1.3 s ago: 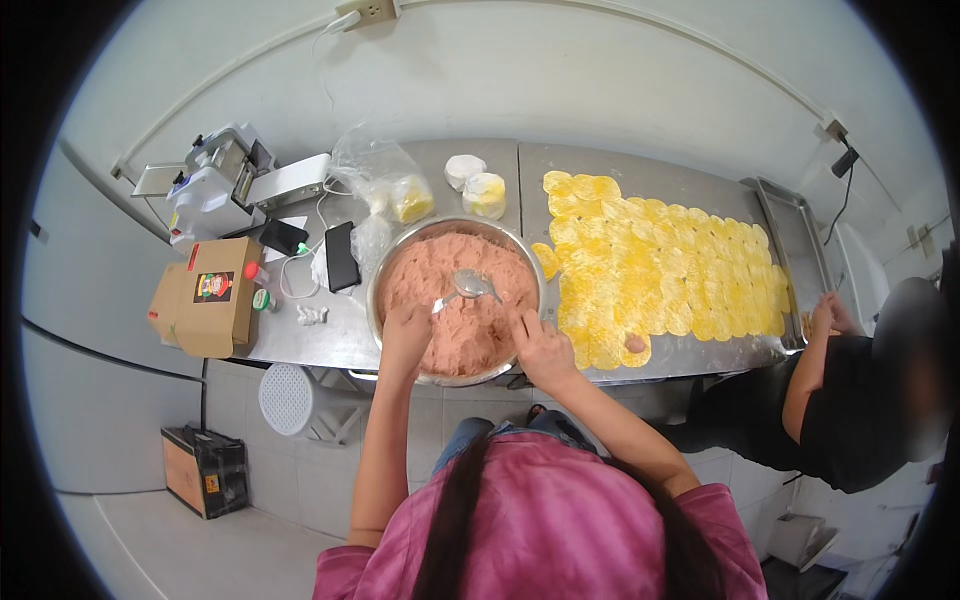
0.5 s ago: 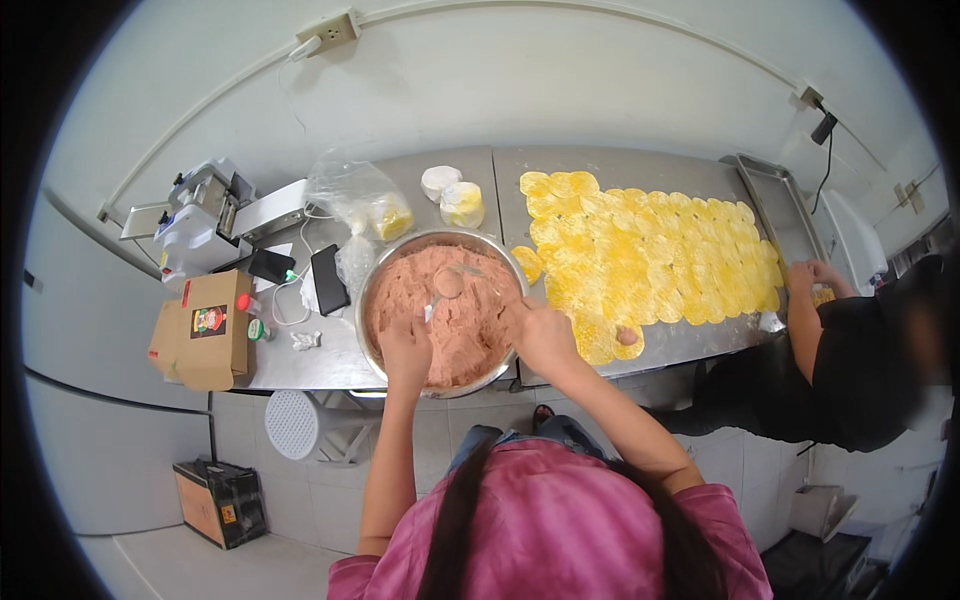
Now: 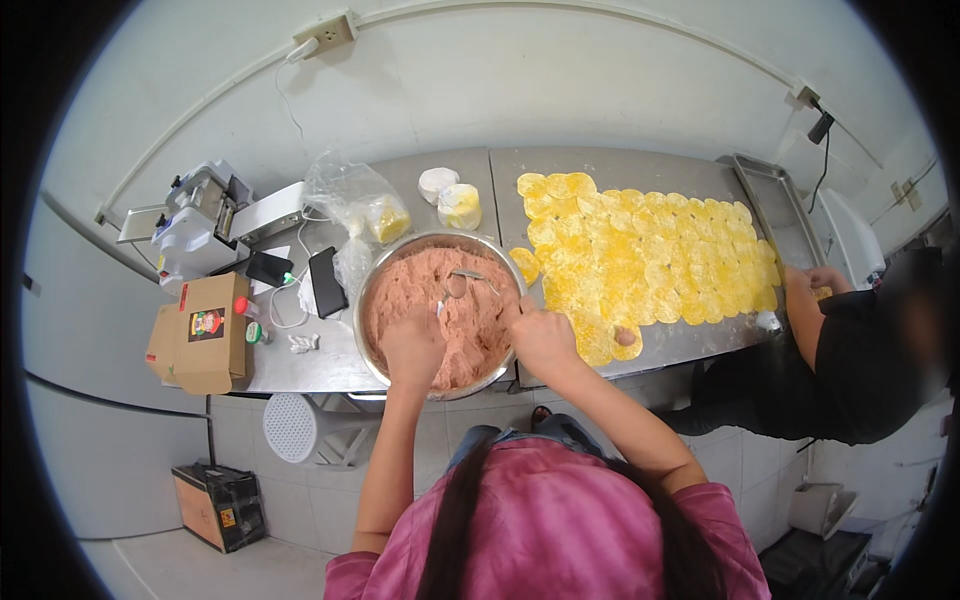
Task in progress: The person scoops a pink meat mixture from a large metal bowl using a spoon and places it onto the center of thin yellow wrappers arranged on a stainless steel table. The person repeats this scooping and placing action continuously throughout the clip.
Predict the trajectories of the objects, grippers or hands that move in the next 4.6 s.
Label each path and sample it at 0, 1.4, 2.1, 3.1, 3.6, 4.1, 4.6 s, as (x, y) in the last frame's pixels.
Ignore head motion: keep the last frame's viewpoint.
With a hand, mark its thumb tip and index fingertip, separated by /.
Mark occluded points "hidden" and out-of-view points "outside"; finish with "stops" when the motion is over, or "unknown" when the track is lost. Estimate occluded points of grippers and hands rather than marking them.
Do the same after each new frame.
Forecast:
metal tablespoon: (474, 276) (483, 298) (474, 336) (459, 307) (463, 310) (470, 299) (475, 281)
round metal measuring spoon: (451, 292) (464, 317) (416, 334) (419, 334) (420, 330) stops
left hand: (434, 308)/(429, 325) (438, 324)/(428, 336) (396, 349)/(395, 361) (392, 346)/(399, 365) (400, 337)/(411, 356) (401, 325)/(411, 347) (406, 337)/(405, 351)
right hand: (521, 322)/(513, 296) (540, 318)/(527, 300) (514, 349)/(519, 345) (499, 323)/(484, 313) (523, 339)/(497, 311) (521, 341)/(504, 309) (513, 324)/(506, 303)

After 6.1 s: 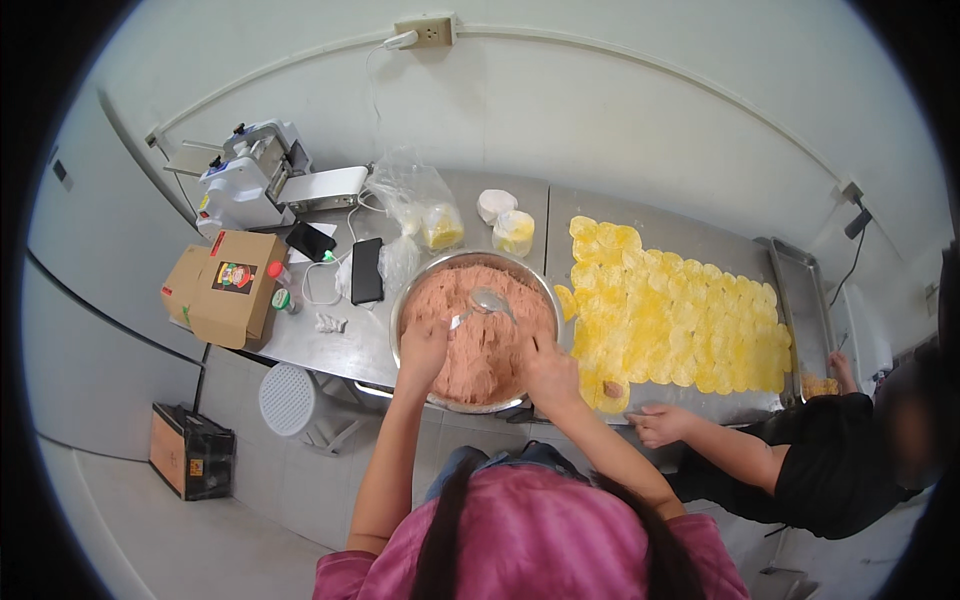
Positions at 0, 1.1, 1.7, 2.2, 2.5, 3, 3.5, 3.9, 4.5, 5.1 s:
metal tablespoon: (494, 303) (515, 297) (530, 307) (522, 303) (523, 326) (723, 356) (639, 316) (528, 331) (505, 348) (502, 360)
round metal measuring spoon: (465, 315) (478, 314) (491, 308) (498, 310) (499, 315) (487, 321) (491, 330) (449, 326) (471, 355) (474, 368)
ball of pink meat: (480, 304) (490, 306) (500, 301) (508, 305) (509, 313) (717, 328) (682, 361) (652, 387) (652, 387) hidden
left hand: (444, 318)/(450, 338) (450, 328)/(451, 346) (480, 323)/(469, 337) (483, 326)/(472, 339) (484, 331)/(473, 342) (467, 337)/(459, 347) (471, 339)/(460, 349) (425, 343)/(418, 354) (456, 364)/(453, 367) (467, 370)/(458, 371)
right hand: (533, 356)/(527, 320) (543, 336)/(539, 333) (553, 364)/(555, 351) (544, 357)/(547, 359) (538, 352)/(537, 354) (705, 399)/(715, 377) (652, 361)/(649, 349) (554, 345)/(555, 342) (522, 372)/(525, 373) (522, 389)/(524, 387)

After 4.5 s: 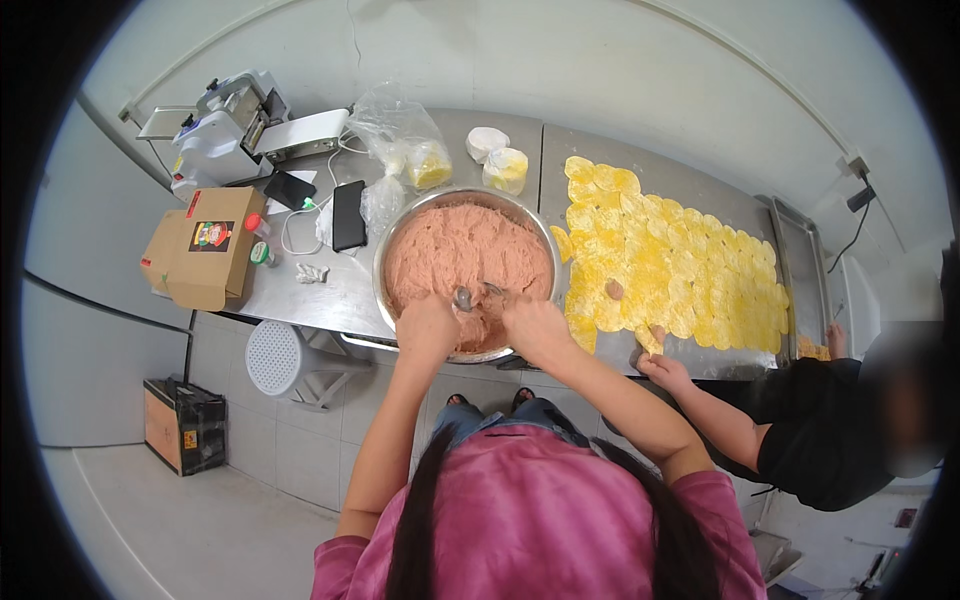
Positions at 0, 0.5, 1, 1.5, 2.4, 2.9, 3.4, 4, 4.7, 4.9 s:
metal tablespoon: (497, 291) (494, 304) (497, 303) (496, 279) (489, 272) (502, 274) (500, 261) (483, 254) (501, 251) (506, 243)
round metal measuring spoon: (461, 300) (463, 314) (468, 306) (451, 284) (458, 279) (473, 284) (471, 280) (457, 268) stops
ball of pink meat: hidden hidden hidden (464, 275) (474, 272) (488, 275) (481, 269) (469, 257) stops
left hand: (445, 310)/(441, 312) (456, 316)/(447, 317) (458, 311)/(449, 311) (425, 283)/(429, 301) (436, 277)/(438, 301) (448, 284)/(455, 311) (434, 296)/(447, 320) (430, 279)/(437, 304) stops
right hand: (515, 318)/(519, 318) (515, 335)/(518, 333) (516, 332)/(518, 331) (534, 332)/(530, 297) (526, 335)/(520, 295) (542, 331)/(537, 298) (541, 319)/(533, 292) (529, 310)/(522, 279) (539, 298)/(529, 270) (542, 301)/(534, 270)

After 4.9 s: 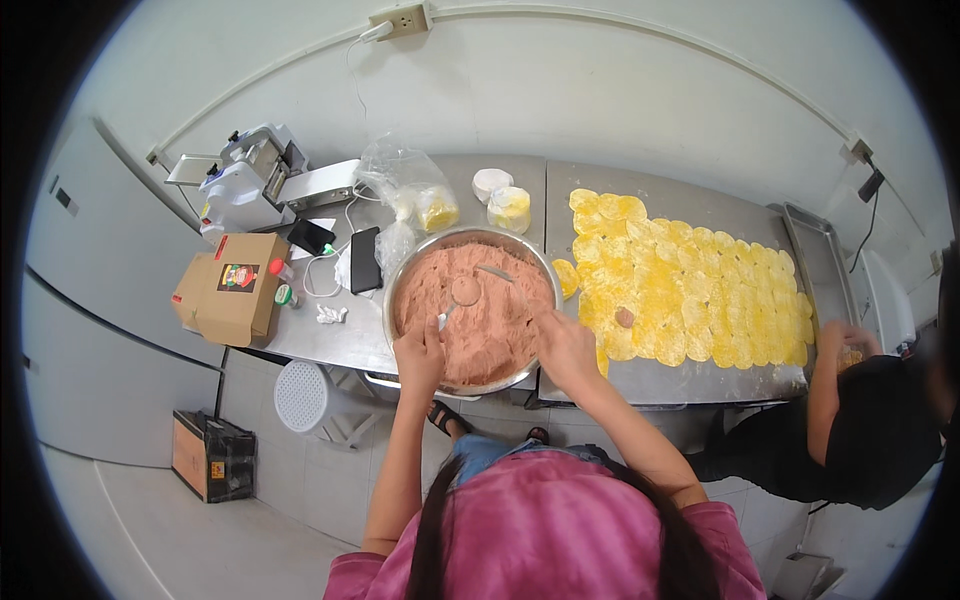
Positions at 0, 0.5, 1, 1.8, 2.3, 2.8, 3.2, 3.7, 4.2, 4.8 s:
metal tablespoon: (504, 277) (490, 292) (495, 312) (620, 372) (529, 283) (512, 303) (507, 324) (498, 321) (508, 314) (520, 301)
round metal measuring spoon: (459, 298) (464, 305) (471, 315) (480, 321) (467, 327) (467, 340) (470, 338) (473, 331) (480, 322) (477, 310)
ball of pink meat: (465, 289) (470, 299) (479, 312) (590, 349) hidden hidden hidden hidden hidden hidden
ball of pink meat: hidden hidden hidden hidden hidden hidden hidden (485, 325) (495, 316) (492, 301)
left hand: (433, 316)/(436, 340) (442, 323)/(440, 341) (453, 338)/(447, 347) (460, 338)/(451, 354) (447, 341)/(440, 358) (453, 350)/(446, 364) (455, 347)/(453, 358) (455, 328)/(456, 346) (457, 325)/(463, 341) (455, 316)/(463, 337)
right hand: (544, 332)/(533, 301) (537, 345)/(529, 318) (535, 348)/(531, 331) (636, 408)/(639, 391) (574, 317)/(573, 312) (539, 324)/(544, 328) (535, 343)/(539, 345) (532, 360)/(530, 332) (547, 356)/(539, 326) (564, 354)/(554, 315)

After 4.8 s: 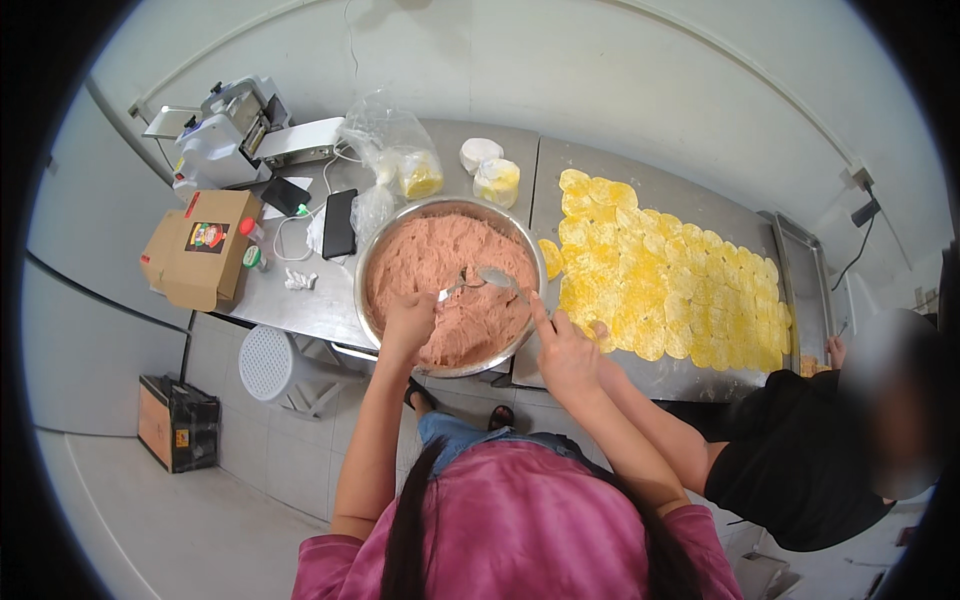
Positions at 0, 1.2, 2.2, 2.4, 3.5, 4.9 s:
metal tablespoon: (504, 280) (494, 276) (508, 258) (501, 264) (508, 280) (787, 343)
round metal measuring spoon: (456, 286) (464, 287) (475, 278) (485, 281) (482, 280) (427, 301)
left hand: (432, 290)/(439, 314) (438, 287)/(445, 312) (448, 295)/(439, 312) (474, 298)/(461, 311) (466, 301)/(454, 312) (408, 337)/(404, 336)
right hand: (545, 340)/(538, 299) (539, 337)/(532, 300) (546, 319)/(534, 293) (535, 332)/(532, 298) (535, 341)/(535, 319) (775, 344)/(775, 339)

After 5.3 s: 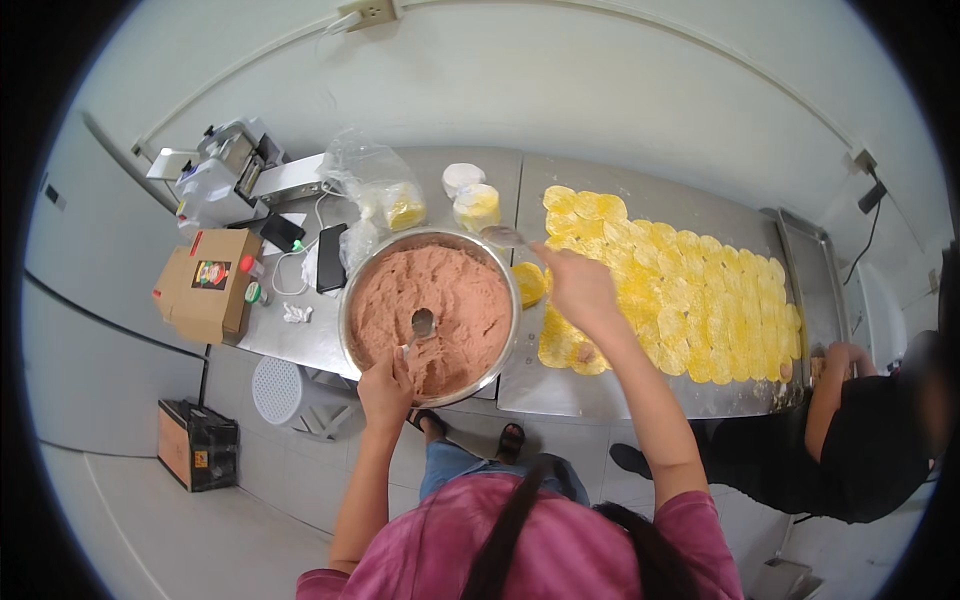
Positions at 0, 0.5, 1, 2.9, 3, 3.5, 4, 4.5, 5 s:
metal tablespoon: (511, 238) (447, 255) (459, 295) (443, 306) (444, 306) (450, 302) (446, 298) (450, 295) (441, 282)
round metal measuring spoon: (420, 325) (406, 311) (398, 315) (423, 315) (422, 315) (421, 312) (418, 314) (414, 315) (429, 310)
left hand: (400, 352)/(398, 365) (392, 345)/(395, 354) (381, 334)/(383, 345) (399, 314)/(405, 332) (399, 313)/(405, 332) (398, 316)/(405, 336) (395, 316)/(403, 337) (387, 322)/(398, 347) (402, 325)/(399, 339)
right hand: (558, 270)/(540, 246) (474, 279)/(474, 269) (499, 310)/(485, 299) (491, 354)/(476, 322) (491, 354)/(475, 322) (499, 356)/(483, 322) (497, 351)/(483, 320) (503, 348)/(486, 313) (485, 340)/(474, 305)

